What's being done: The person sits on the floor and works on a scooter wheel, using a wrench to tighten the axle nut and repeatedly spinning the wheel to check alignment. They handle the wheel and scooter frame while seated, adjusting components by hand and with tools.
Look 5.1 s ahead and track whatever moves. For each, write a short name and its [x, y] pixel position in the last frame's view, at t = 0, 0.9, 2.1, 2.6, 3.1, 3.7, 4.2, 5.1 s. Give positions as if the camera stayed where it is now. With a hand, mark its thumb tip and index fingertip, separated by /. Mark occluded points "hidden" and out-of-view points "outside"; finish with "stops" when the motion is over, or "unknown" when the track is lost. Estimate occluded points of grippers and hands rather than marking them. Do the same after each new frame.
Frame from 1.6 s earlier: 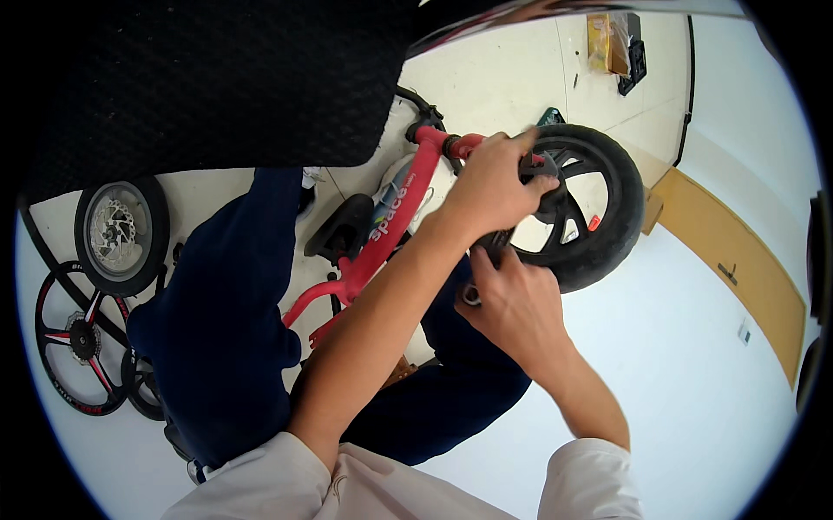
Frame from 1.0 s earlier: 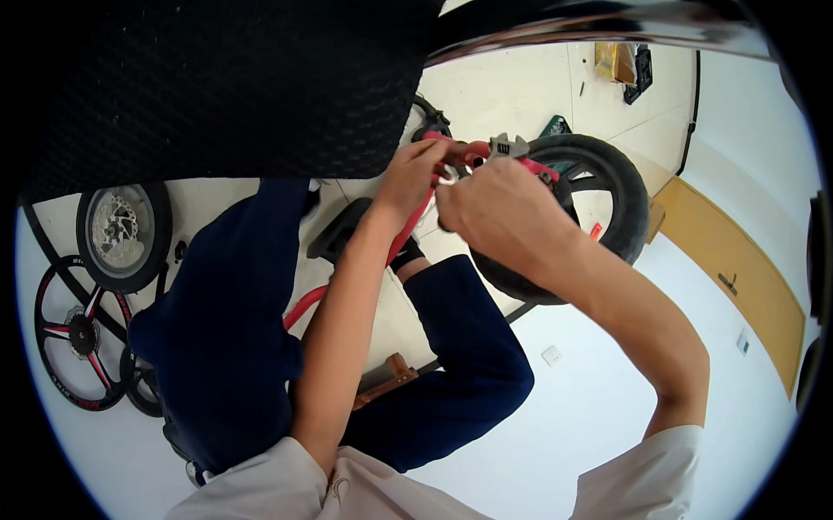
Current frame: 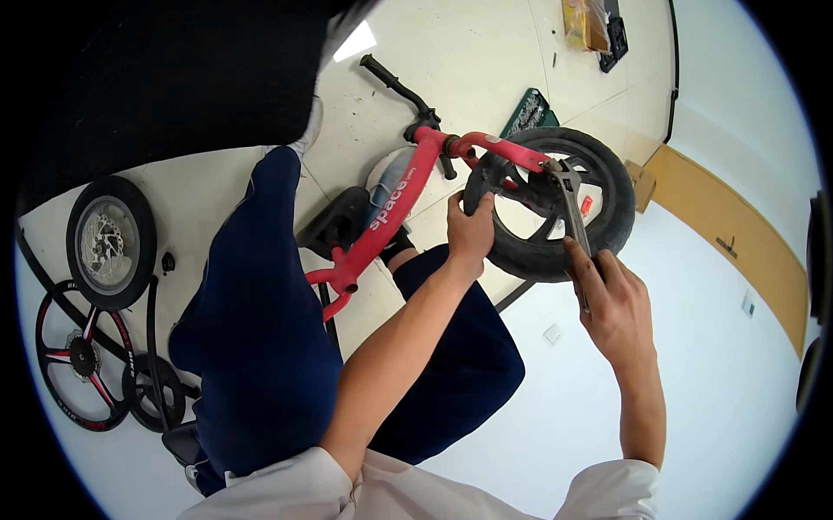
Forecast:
red balance bike with black front wheel: [422, 159] [464, 160] [465, 167] [459, 158] [462, 151] [461, 164] [460, 165] [454, 157]
adjustable wrench: [574, 224] [617, 305] hidden hidden hidden hidden hidden hidden
left hand: [487, 193]/[472, 192] [533, 143]/[515, 128] [529, 133]/[517, 135] [520, 135]/[517, 134] [512, 133]/[513, 135] [536, 133]/[503, 135] [535, 133]/[507, 139] [522, 188]/[513, 149]
right hand: [581, 275]/[574, 239] [631, 347]/[623, 320] [542, 198]/[536, 205] [525, 203]/[530, 193] [529, 217]/[538, 198] [527, 215]/[515, 194] [527, 217]/[518, 194] [523, 220]/[517, 200]

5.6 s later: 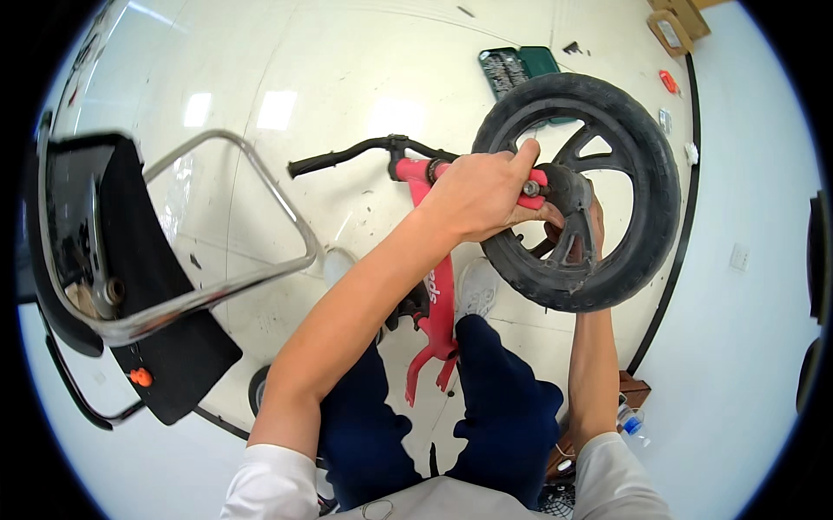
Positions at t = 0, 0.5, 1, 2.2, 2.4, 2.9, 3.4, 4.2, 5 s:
red balance bike with black front wheel: [424, 195] [487, 164] [497, 162] [483, 168] [484, 167] [483, 167] [489, 164] [475, 158] [472, 157]
adjustable wrench: hidden hidden [533, 262] [569, 292] [586, 255] [578, 238] [565, 246] [577, 240] [557, 244]
left hand: [550, 224]/[518, 166] [592, 239]/[606, 197] [579, 214]/[590, 185] [557, 230]/[560, 206] [558, 228]/[561, 206] [556, 227]/[561, 205] [556, 234]/[561, 203] [552, 227]/[556, 188] [547, 227]/[550, 192]
right hand: [557, 205]/[572, 178] [576, 226]/[571, 218] [587, 231]/[579, 225] [571, 304]/[568, 303] [592, 265]/[585, 275] [586, 244]/[584, 257] [569, 253]/[564, 260] [583, 245]/[579, 255] [557, 251]/[547, 256]

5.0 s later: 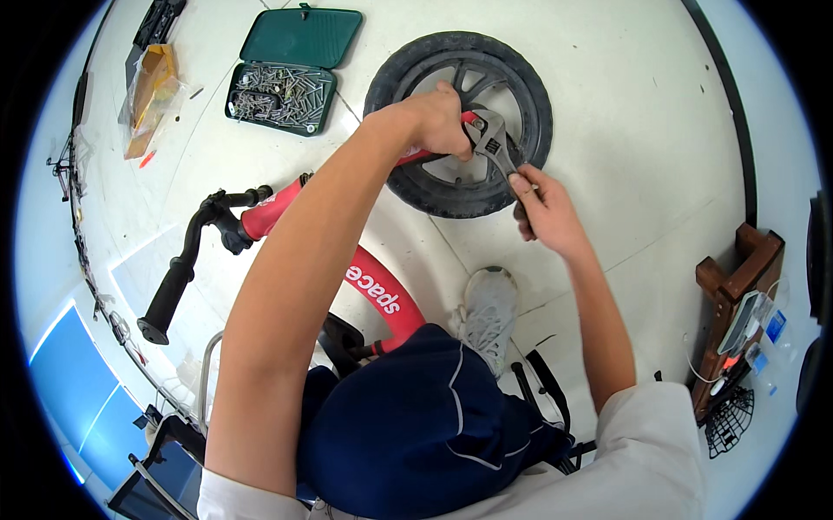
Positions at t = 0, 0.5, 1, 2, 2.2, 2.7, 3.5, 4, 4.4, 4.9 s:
red balance bike with black front wheel: [280, 217] [282, 221] [282, 221] [282, 221] [282, 221] [285, 221] [299, 222] [299, 222] [297, 229] [298, 218]
adjustable wrench: [506, 164] [464, 186] [416, 151] [506, 80] [529, 122] [472, 181] [408, 91] [538, 125] [462, 192] [506, 205]
left hand: [465, 160]/[437, 105] [435, 145]/[429, 113] [381, 176]/[366, 179] [523, 46]/[502, 21] [464, 73]/[446, 59] [416, 104]/[390, 101] [327, 88]/[348, 107] [344, 95]/[352, 109] [369, 104]/[366, 103] [402, 111]/[376, 110]
right hand: [512, 175]/[509, 190] [469, 175]/[446, 190] [442, 152]/[417, 174] [543, 46]/[519, 28] [563, 133]/[548, 100] [452, 220]/[483, 163] [379, 79]/[400, 60] [573, 118]/[572, 128] [458, 208]/[443, 215] [512, 213]/[488, 218]

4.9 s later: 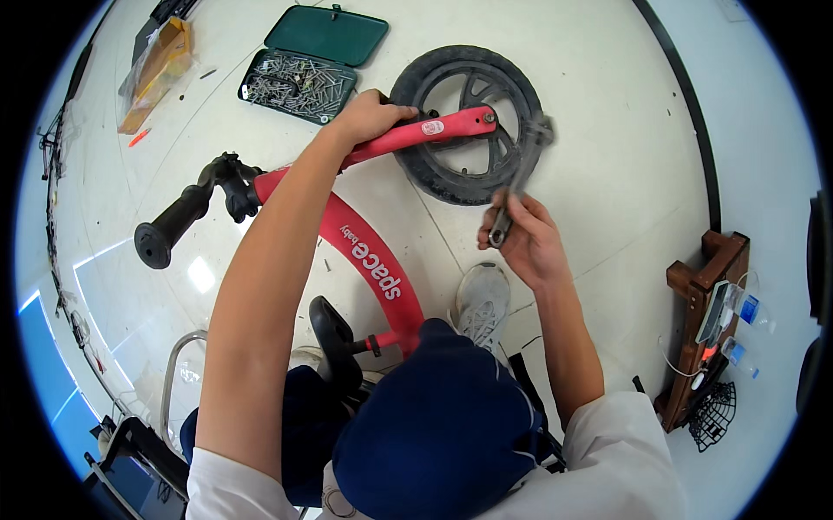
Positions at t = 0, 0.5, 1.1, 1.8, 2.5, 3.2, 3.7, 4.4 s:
red balance bike with black front wheel: [307, 198] [305, 190] [247, 223] hidden [96, 393] [141, 321] [142, 316] [151, 309]
adjustable wrench: [521, 179] [561, 201] [548, 231] [548, 231] [548, 231] hidden hidden hidden
left hand: [418, 111]/[388, 112] [494, 127]/[479, 105] [448, 97]/[446, 62] [148, 193]/[103, 127] [93, 254]/[99, 227] [91, 250]/[110, 198] [89, 256]/[100, 221] [95, 247]/[110, 227]
right hand: [519, 195]/[497, 201] [545, 216]/[539, 224] [601, 160]/[569, 154] unknown

